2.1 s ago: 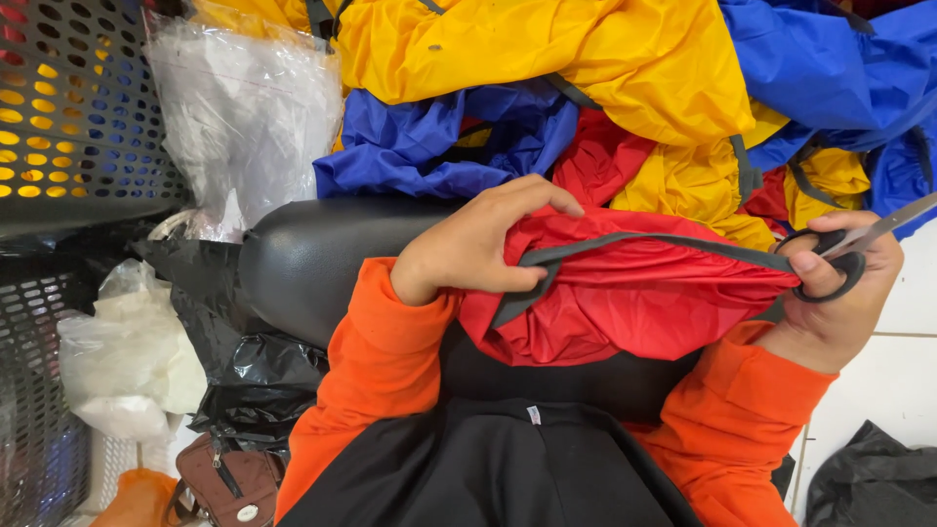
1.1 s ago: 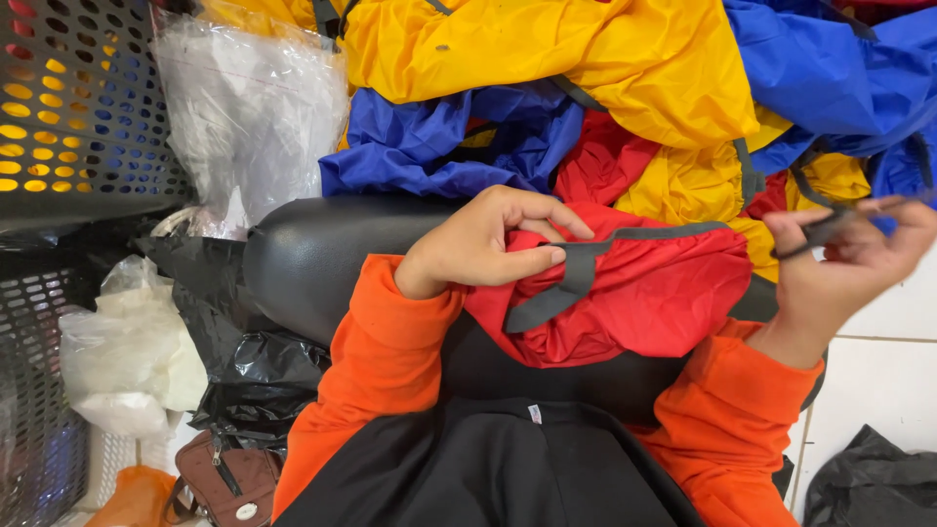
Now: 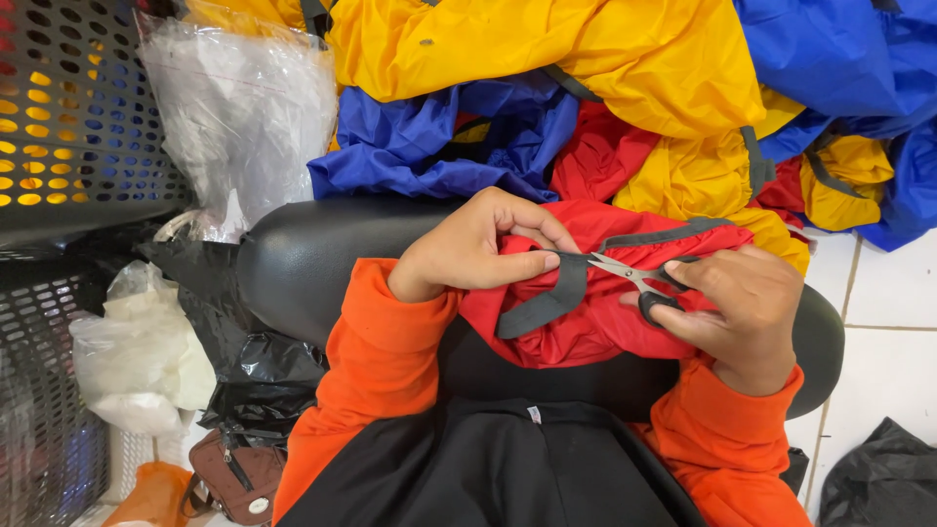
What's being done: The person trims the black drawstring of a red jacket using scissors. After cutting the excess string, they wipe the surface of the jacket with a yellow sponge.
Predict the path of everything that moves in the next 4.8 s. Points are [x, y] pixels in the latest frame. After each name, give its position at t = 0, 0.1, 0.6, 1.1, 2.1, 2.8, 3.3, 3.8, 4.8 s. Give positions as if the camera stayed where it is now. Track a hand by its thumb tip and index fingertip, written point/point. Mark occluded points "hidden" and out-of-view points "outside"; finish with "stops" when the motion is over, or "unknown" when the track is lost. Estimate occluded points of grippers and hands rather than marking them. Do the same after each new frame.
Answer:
black-handled scissors: [638, 278] [639, 279] [633, 277] [630, 277] [627, 283] [610, 273] [610, 273] [674, 255] [629, 290]
left hand: [543, 264]/[570, 258] [545, 265]/[572, 259] [544, 266]/[567, 260] [545, 269]/[571, 262] [544, 262]/[568, 252] [547, 244]/[559, 237] [547, 241]/[559, 229] [549, 252]/[565, 245] [553, 274]/[565, 271]
right hand: [652, 302]/[677, 271] [645, 299]/[676, 271] [628, 295]/[663, 267] [624, 296]/[658, 269] [617, 315]/[657, 285] [600, 295]/[629, 274] [600, 291]/[625, 272] [631, 267]/[674, 227] [619, 320]/[620, 265]

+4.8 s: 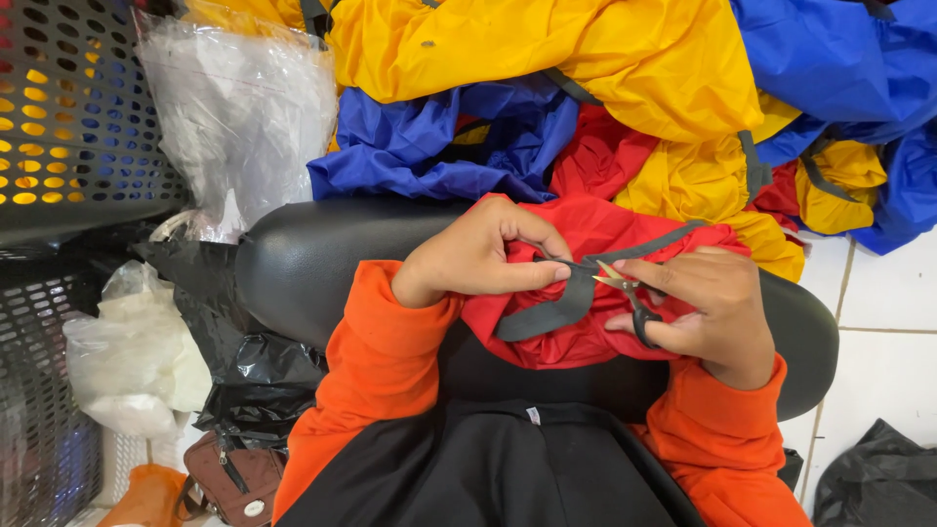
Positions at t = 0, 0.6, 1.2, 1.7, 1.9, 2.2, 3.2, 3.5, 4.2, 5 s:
left hand: [553, 274]/[565, 271] [553, 276]/[565, 274] [558, 277]/[566, 283] [556, 276]/[566, 279] [554, 278]/[562, 278] [552, 277]/[561, 274] [558, 274]/[567, 276] [555, 266]/[562, 271] [562, 279]/[571, 281] [560, 295]/[566, 278]
right hand: [618, 320]/[619, 265] [608, 316]/[616, 267] [602, 304]/[609, 268] [612, 289]/[617, 266] [606, 328]/[628, 277] [605, 334]/[622, 284] [606, 312]/[622, 277] [615, 289]/[625, 262] [602, 302]/[621, 275] [605, 298]/[621, 271]

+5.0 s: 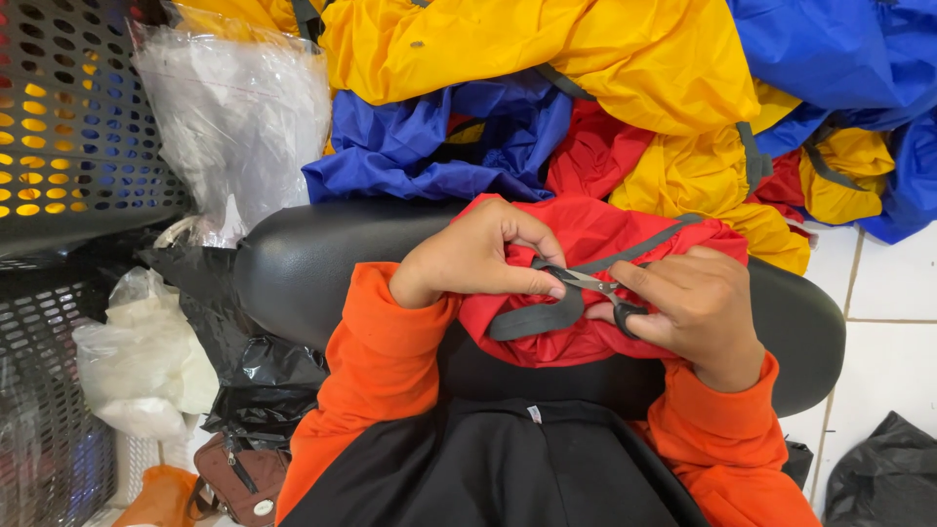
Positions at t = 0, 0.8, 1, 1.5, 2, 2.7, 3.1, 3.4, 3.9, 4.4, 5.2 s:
red nylon garment with dark trim: [594, 294] [599, 287] [589, 280] [592, 282] [586, 286] [590, 284] [597, 286] [608, 277] [595, 280] [651, 369] [582, 319]
black-handled scissors: [609, 290] [667, 265] [628, 280] [731, 255] [718, 291] [740, 284] [764, 283] [776, 297] [773, 313] [925, 483] [789, 299]
left hand: [554, 292]/[560, 275] [560, 281]/[572, 274] [557, 277]/[575, 270] [519, 255]/[556, 235] [506, 268]/[550, 266] [525, 260]/[536, 268] [521, 276]/[531, 271] [542, 235]/[548, 219] [537, 228]/[553, 224] [493, 434]/[550, 509] [498, 279]/[535, 266]
right hand: [601, 294]/[615, 267] [611, 289]/[640, 228] [574, 309]/[593, 255] [683, 298]/[707, 235] [648, 306]/[686, 268] [666, 300]/[704, 255] [693, 303]/[732, 256] [707, 315]/[749, 267] [698, 323]/[742, 279] [813, 463]/[917, 460] [729, 323]/[758, 276]

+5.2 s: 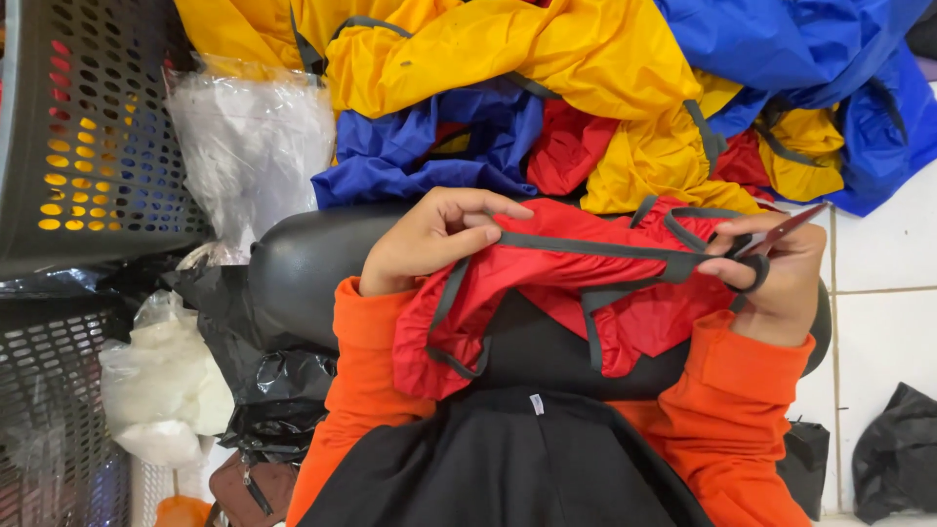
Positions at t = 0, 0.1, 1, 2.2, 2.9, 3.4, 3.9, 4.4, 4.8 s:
red nylon garment with dark trim: [571, 278] [570, 275] [545, 267] [591, 237] [571, 243] [601, 236] [625, 229] stops
black-handled scissors: [757, 246] [748, 245] [757, 204] [718, 166] [738, 183] [785, 185] [832, 182] [837, 166] [822, 141]
left hand: [490, 237]/[521, 221] [489, 235]/[517, 220] [493, 227]/[509, 223] [560, 216]/[547, 185] [515, 226]/[522, 228] [494, 211]/[519, 188] [499, 190]/[502, 186] [491, 205]/[502, 208] [491, 182]/[521, 139]
right hand: [709, 276]/[727, 229] [701, 271]/[720, 226] [703, 251]/[719, 201] [685, 208]/[683, 159] [700, 227]/[699, 178] [737, 217]/[754, 178] [793, 207]/[809, 165] [806, 181]/[821, 148] [781, 162]/[794, 132]

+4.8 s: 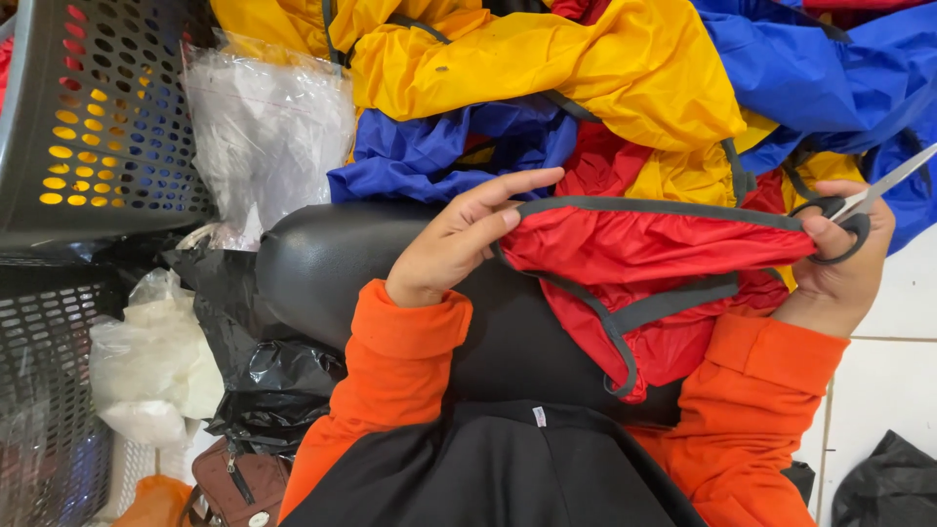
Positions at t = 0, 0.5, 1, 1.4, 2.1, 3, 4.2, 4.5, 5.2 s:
red nylon garment with dark trim: [644, 275] [634, 263] [616, 260] [608, 251] [619, 233] [628, 232] [626, 225] [623, 228] [621, 218]
black-handled scissors: [858, 203] [829, 198] [803, 220] [644, 253] [644, 255] [634, 286] [626, 269] [636, 260] [611, 286]
left hand: [517, 218]/[553, 176] [498, 258]/[552, 155] [485, 224]/[523, 160] [529, 237]/[538, 244] [558, 251]/[560, 216] [571, 276]/[580, 200] [567, 280]/[582, 188] [562, 278]/[577, 258] [555, 264]/[560, 209]
right hand: [812, 219]/[829, 189] [782, 220]/[800, 182] [738, 218]/[787, 185] [616, 270]/[619, 235] [609, 286]/[614, 247] [613, 333]/[618, 288] [613, 277]/[613, 257] [608, 279]/[617, 247] [598, 298]/[637, 271]

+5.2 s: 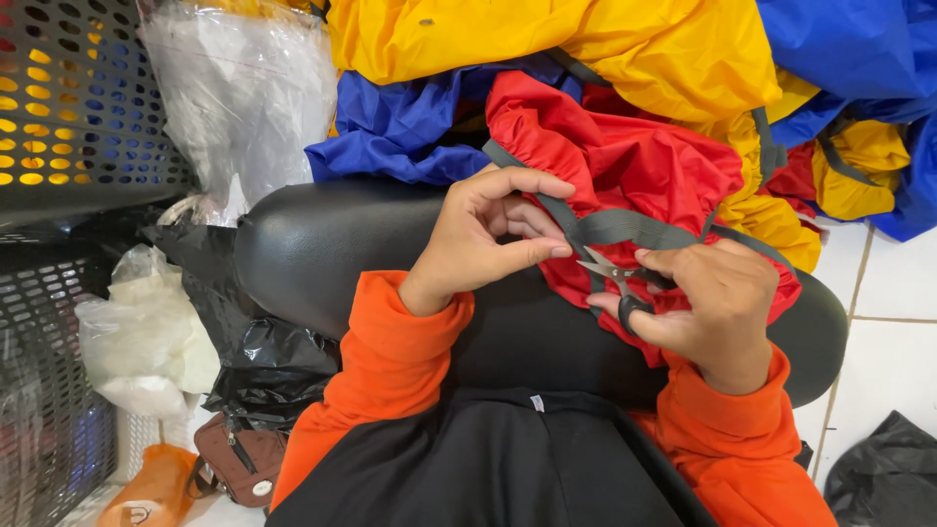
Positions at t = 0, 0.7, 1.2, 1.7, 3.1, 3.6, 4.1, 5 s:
black-handled scissors: [618, 277] [610, 271] [595, 265] [592, 257] [606, 261] [609, 260] stops
left hand: [556, 255]/[563, 193] [553, 256]/[555, 194] [550, 230]/[548, 179] [552, 215]/[543, 170] [564, 234]/[563, 185] [569, 236]/[572, 188] [568, 236]/[568, 185] [560, 222]/[551, 167]
right hand: [603, 290]/[648, 262] [587, 275]/[637, 255] [579, 258]/[625, 256] [573, 256]/[616, 249] [586, 269]/[630, 258] [582, 272]/[632, 252] [584, 270]/[633, 247] [586, 268]/[636, 245]

